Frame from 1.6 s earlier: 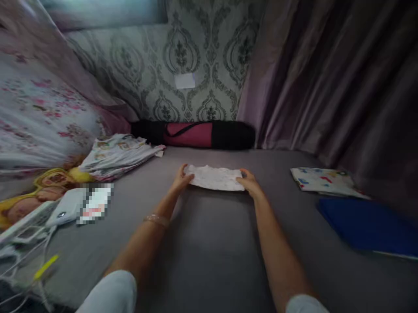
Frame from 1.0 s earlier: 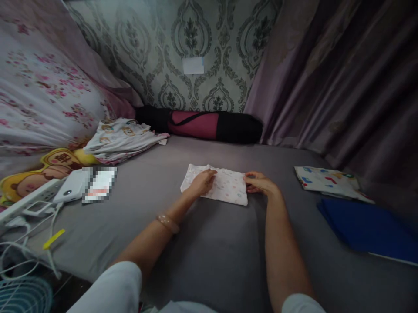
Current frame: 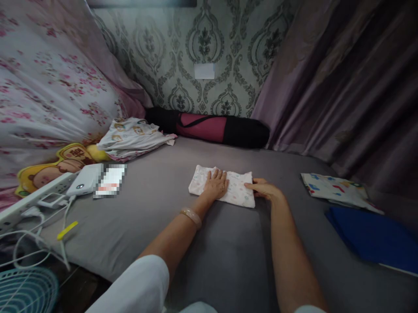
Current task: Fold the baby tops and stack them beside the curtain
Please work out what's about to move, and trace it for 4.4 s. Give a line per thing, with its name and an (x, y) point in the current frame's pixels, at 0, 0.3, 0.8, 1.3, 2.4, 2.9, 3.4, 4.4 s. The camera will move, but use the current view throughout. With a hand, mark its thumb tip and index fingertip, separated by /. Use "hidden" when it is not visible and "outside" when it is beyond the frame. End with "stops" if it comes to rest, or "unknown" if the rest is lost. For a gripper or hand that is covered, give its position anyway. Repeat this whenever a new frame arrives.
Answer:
white baby top with faint pastel print: (225, 186) (225, 184) (223, 182) (213, 182) (206, 181) stops
left hand: (228, 181)/(226, 173) (227, 180)/(226, 173) (224, 182)/(224, 174) (215, 183)/(219, 174) (197, 177)/(200, 173) (210, 194)/(201, 179) (196, 177)/(196, 172) (183, 172)/(189, 177)
right hand: (242, 185)/(244, 183) (242, 178)/(240, 172) (236, 172)/(235, 167) (217, 169)/(217, 163) (209, 162)/(205, 164) (204, 179)/(201, 172) (211, 161)/(210, 153) (188, 176)/(192, 168)

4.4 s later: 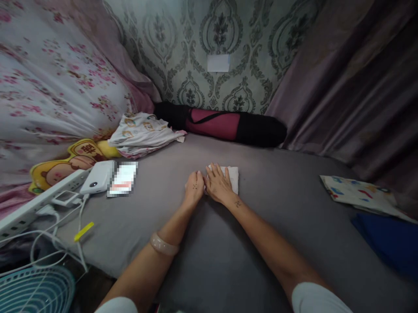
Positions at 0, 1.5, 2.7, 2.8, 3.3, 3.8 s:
white baby top with faint pastel print: (225, 180) (225, 161) (243, 185) (242, 184) stops
left hand: (198, 172)/(203, 178) (226, 165)/(222, 156) (235, 187)/(236, 179) (236, 188)/(238, 180) (227, 176)/(230, 172) (222, 175)/(226, 170)
right hand: (204, 177)/(206, 168) (267, 168)/(257, 165) (251, 175)/(255, 170) (250, 176)/(256, 165) (240, 177)/(242, 168) (235, 178)/(236, 168)

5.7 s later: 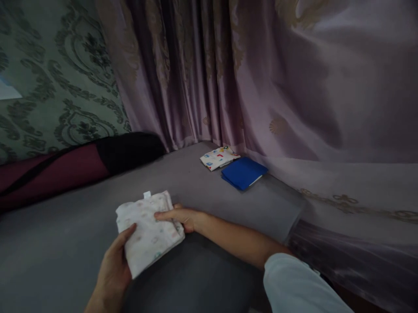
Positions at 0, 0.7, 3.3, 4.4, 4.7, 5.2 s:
white baby top with faint pastel print: (150, 231) (247, 163) hidden hidden hidden hidden
lion-print long-sleeved baby top: hidden hidden outside outside outside (36, 248)
left hand: (140, 227)/(143, 215) (148, 227)/(149, 216) unknown
right hand: (148, 217)/(152, 218) (247, 158)/(244, 154) (125, 264)/(120, 252) (108, 283)/(103, 269) (106, 285)/(100, 271) (112, 271)/(101, 267)

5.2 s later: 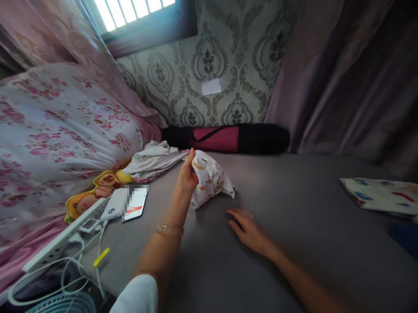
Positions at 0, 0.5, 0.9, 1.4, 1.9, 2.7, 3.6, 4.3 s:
lion-print long-sleeved baby top: (209, 178) (223, 191) (229, 199) (248, 191) (279, 203) (253, 215) (242, 215) (262, 195)
left hand: (197, 149)/(199, 155) (228, 175)/(227, 175) (246, 182)/(242, 185) (264, 211)/(255, 195) (238, 189)/(238, 187) (227, 190)/(224, 192) (221, 197)/(216, 196) (232, 163)/(228, 168)
right hand: (231, 222)/(225, 213) (251, 196)/(248, 189) (247, 203)/(245, 190) (276, 183)/(273, 179) (307, 180)/(311, 171) (276, 197)/(271, 197) (259, 217)/(261, 210) (301, 177)/(301, 178)

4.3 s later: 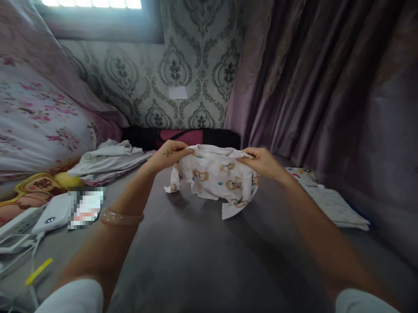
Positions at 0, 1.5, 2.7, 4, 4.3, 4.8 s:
lion-print long-sleeved baby top: (216, 175) (219, 163) (216, 153) (214, 193) (207, 206) (208, 207)
left hand: (194, 152)/(191, 157) (191, 129)/(191, 131) (189, 122)/(191, 125) (165, 133)/(164, 133) (183, 162)/(181, 164) (188, 169)/(186, 173)
right hand: (237, 159)/(239, 161) (237, 142)/(238, 140) (243, 128)/(244, 132) (255, 144)/(257, 146) (233, 167)/(235, 168) (227, 174)/(229, 175)

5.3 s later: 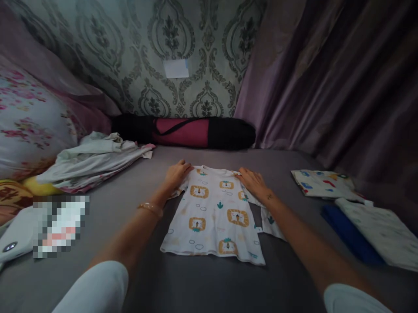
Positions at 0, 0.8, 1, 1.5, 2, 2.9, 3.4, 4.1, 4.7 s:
left hand: (193, 168)/(190, 170) (225, 176)/(224, 177) (225, 178)/(224, 177) (222, 178)/(224, 172) (230, 183)/(232, 181) (241, 185)/(246, 181) (242, 186)/(246, 183) (243, 186)/(246, 179) (248, 189)/(247, 179)
right hand: (237, 177)/(240, 177) (229, 173)/(228, 174) (229, 175)/(228, 176) (229, 173)/(227, 173) (244, 170)/(240, 168) (287, 203)/(280, 198) (302, 214)/(293, 211) (306, 188)/(303, 187) (310, 197)/(305, 189)

